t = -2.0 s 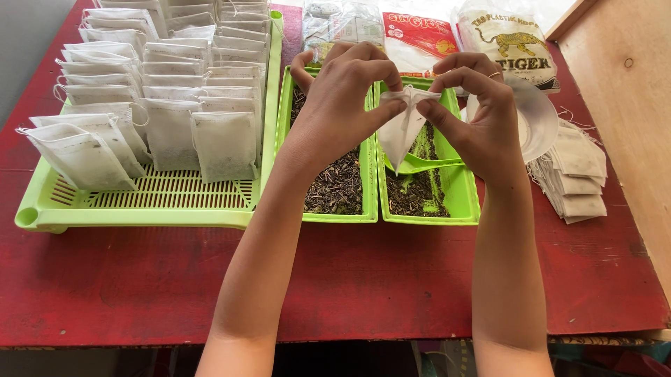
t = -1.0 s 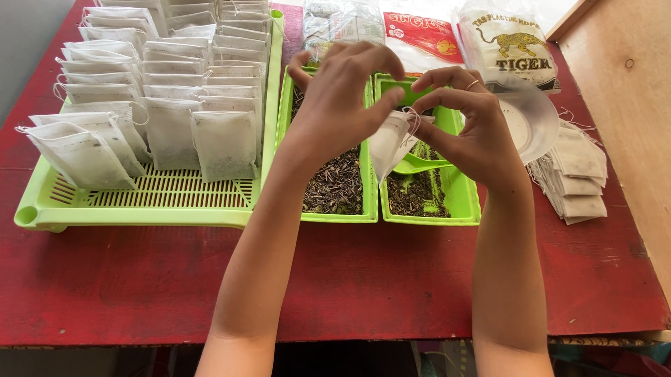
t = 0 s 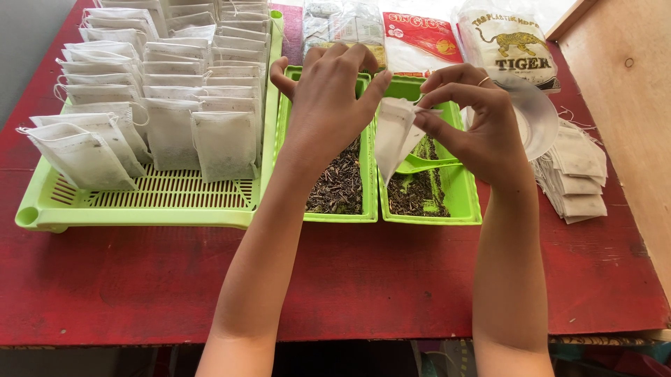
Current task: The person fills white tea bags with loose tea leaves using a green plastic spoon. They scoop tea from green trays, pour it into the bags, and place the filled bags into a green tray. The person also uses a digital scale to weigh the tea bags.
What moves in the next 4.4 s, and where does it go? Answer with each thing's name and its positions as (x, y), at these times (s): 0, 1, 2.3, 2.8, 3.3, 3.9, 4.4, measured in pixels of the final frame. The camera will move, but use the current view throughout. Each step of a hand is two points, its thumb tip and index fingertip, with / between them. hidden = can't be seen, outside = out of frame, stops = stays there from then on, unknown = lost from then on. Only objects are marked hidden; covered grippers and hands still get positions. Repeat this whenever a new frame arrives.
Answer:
white tea bag: (394, 134) (399, 125) (389, 122) (388, 124) (378, 139) (374, 148) (386, 152)
green plastic spoon: (423, 164) (423, 164) (412, 145) (413, 163) (426, 161) (458, 131) (453, 112)
left hand: (389, 73)/(376, 77) (382, 158)/(381, 151) (362, 139)/(361, 135) (358, 136)/(358, 137) (334, 147)/(342, 149) (337, 155)/(341, 151) (348, 162)/(351, 163)
right hand: (413, 117)/(419, 111) (427, 112)/(430, 98) (440, 126)/(440, 121) (429, 139)/(432, 138) (446, 133)/(445, 130) (502, 86)/(500, 96) (510, 70)/(503, 84)

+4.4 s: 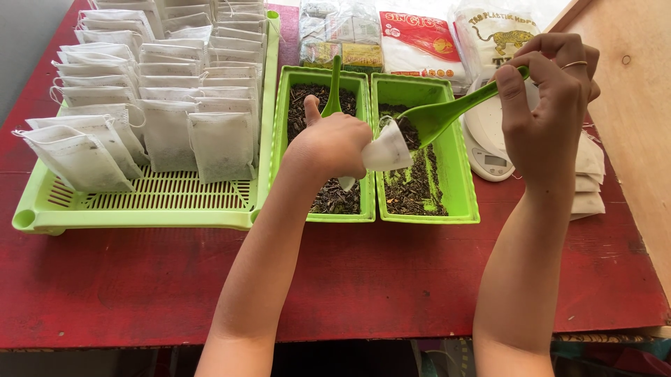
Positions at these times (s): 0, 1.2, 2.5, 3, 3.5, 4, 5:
white tea bag: (383, 152) (377, 101) (403, 93) (424, 68) (419, 62) (419, 61) (430, 84)
green plastic spoon: (449, 111) (418, 145) (417, 161) stops
left hand: (345, 162)/(348, 163) (372, 125)/(351, 123) (395, 130)/(366, 119) (407, 133)/(385, 105) (415, 122)/(382, 106) (398, 122)/(387, 119) (418, 106)/(409, 95)
right hand: (505, 69)/(499, 83) (442, 107)/(453, 109) (430, 86)/(438, 84) (424, 88)/(428, 84) (406, 114)/(417, 111) (410, 113)/(411, 101) (424, 103)/(423, 92)

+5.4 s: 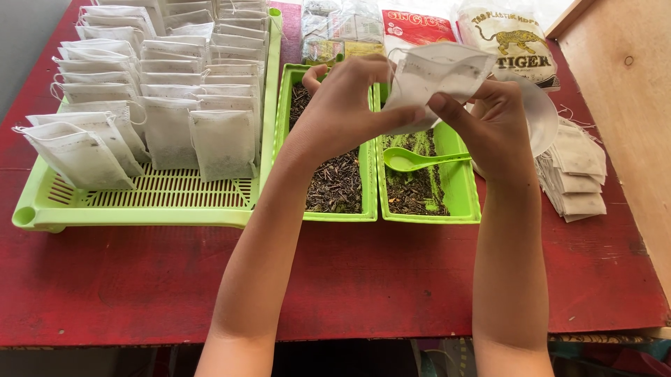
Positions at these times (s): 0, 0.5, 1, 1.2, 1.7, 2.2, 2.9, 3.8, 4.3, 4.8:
white tea bag: (435, 82) (428, 94) (421, 97) (415, 99) (411, 109) (410, 120) (407, 116) (405, 113) (394, 109) (395, 109)
left hand: (428, 114)/(381, 106) (417, 102)/(401, 113) (412, 104)/(392, 119) (405, 95)/(371, 108) (416, 120)/(404, 85) (413, 105)/(410, 95) (403, 91)/(397, 86) (388, 142)/(389, 140) (377, 134)/(374, 126) (376, 134)/(374, 128)
right hand: (429, 98)/(427, 94) (429, 99)/(434, 95) (424, 102)/(426, 93) (420, 110)/(422, 96) (421, 103)/(430, 97) (425, 104)/(429, 93) (431, 104)/(422, 85) (443, 101)/(442, 92) (447, 159)/(446, 157) (436, 160)/(446, 159)

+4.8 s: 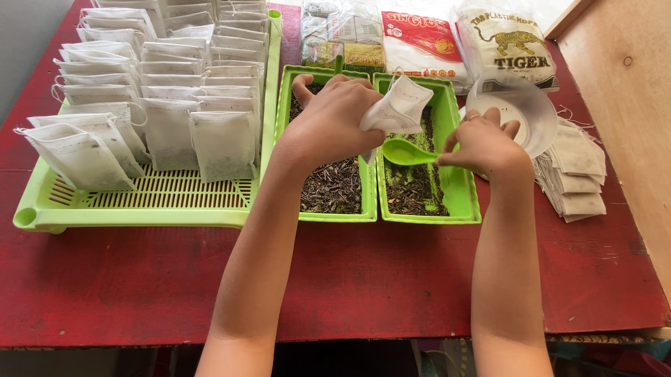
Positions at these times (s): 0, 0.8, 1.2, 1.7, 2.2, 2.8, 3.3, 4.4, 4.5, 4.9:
white tea bag: (394, 111) (396, 110) (397, 111) (377, 129) (386, 141) (381, 114) (379, 115) (403, 103) (412, 102) (416, 92)
green plastic spoon: (419, 156) (410, 169) (420, 163) (455, 129) (455, 103) (469, 86) (417, 150) (421, 172) stops
left hand: (376, 135)/(374, 129) (374, 132)/(369, 138) (378, 133)/(373, 137) (331, 143)/(344, 146) (369, 160)/(350, 161) (379, 139)/(350, 140) (374, 138)/(350, 137) (405, 149)/(374, 129) (398, 143)/(393, 104) (401, 135)/(382, 125)
right hand: (436, 161)/(446, 160) (411, 156)/(418, 150) (428, 139)/(437, 136) (490, 90)/(493, 101) (499, 70)/(505, 87) (518, 56)/(520, 67) (432, 130)/(444, 131) (422, 99)/(430, 95) (441, 93)/(445, 92) (451, 82)/(465, 91)

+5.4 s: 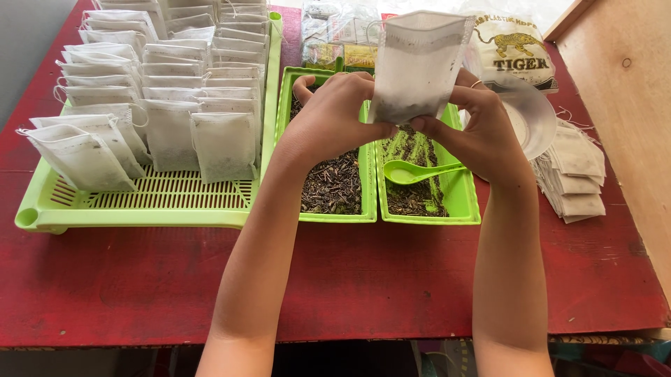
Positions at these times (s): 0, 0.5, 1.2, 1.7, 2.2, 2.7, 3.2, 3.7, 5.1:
white tea bag: (416, 68) (413, 63) (411, 81) (399, 100) (386, 106) (401, 99) (507, 83) (542, 102) (530, 94)
left hand: (395, 130)/(380, 129) (415, 118)/(386, 109) (399, 91)/(385, 109) (379, 96)/(371, 107) (368, 96)/(365, 97) (382, 87)/(379, 85) (479, 59)/(483, 67) (517, 77)/(523, 85) (495, 82)/(491, 80)
right hand: (411, 121)/(412, 107) (411, 121)/(411, 111) (416, 98)/(417, 91) (413, 104)/(413, 93) (411, 92)/(418, 88) (425, 84)/(436, 83) (540, 70)/(547, 63) (571, 95)/(580, 93) (571, 121)/(572, 112)

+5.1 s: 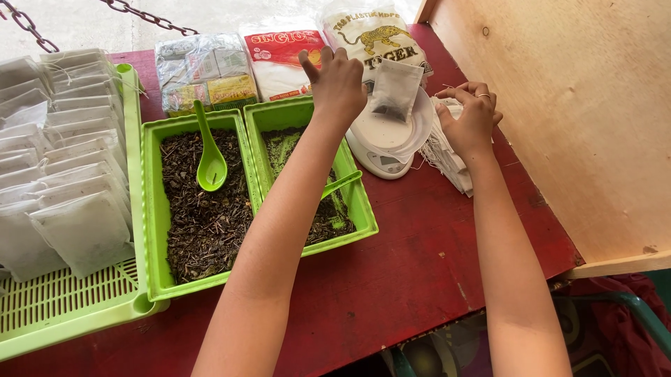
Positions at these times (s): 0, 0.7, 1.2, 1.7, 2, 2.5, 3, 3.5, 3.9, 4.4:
white tea bag: (394, 90) (398, 90) (403, 89) (394, 89) (325, 86) outside outside outside stops
left hand: (360, 87)/(356, 85) (373, 86)/(377, 80) (388, 77)/(386, 72) (371, 67)/(369, 69) (294, 70)/(294, 70) outside outside outside outside (264, 128)/(249, 110)
right hand: (439, 106)/(437, 97) (420, 85)/(422, 81) (425, 78)/(427, 77) (419, 72)/(421, 66) (355, 70)/(358, 65) (31, 180)/(38, 167) outside outside outside/(0, 233) (294, 116)/(289, 113)

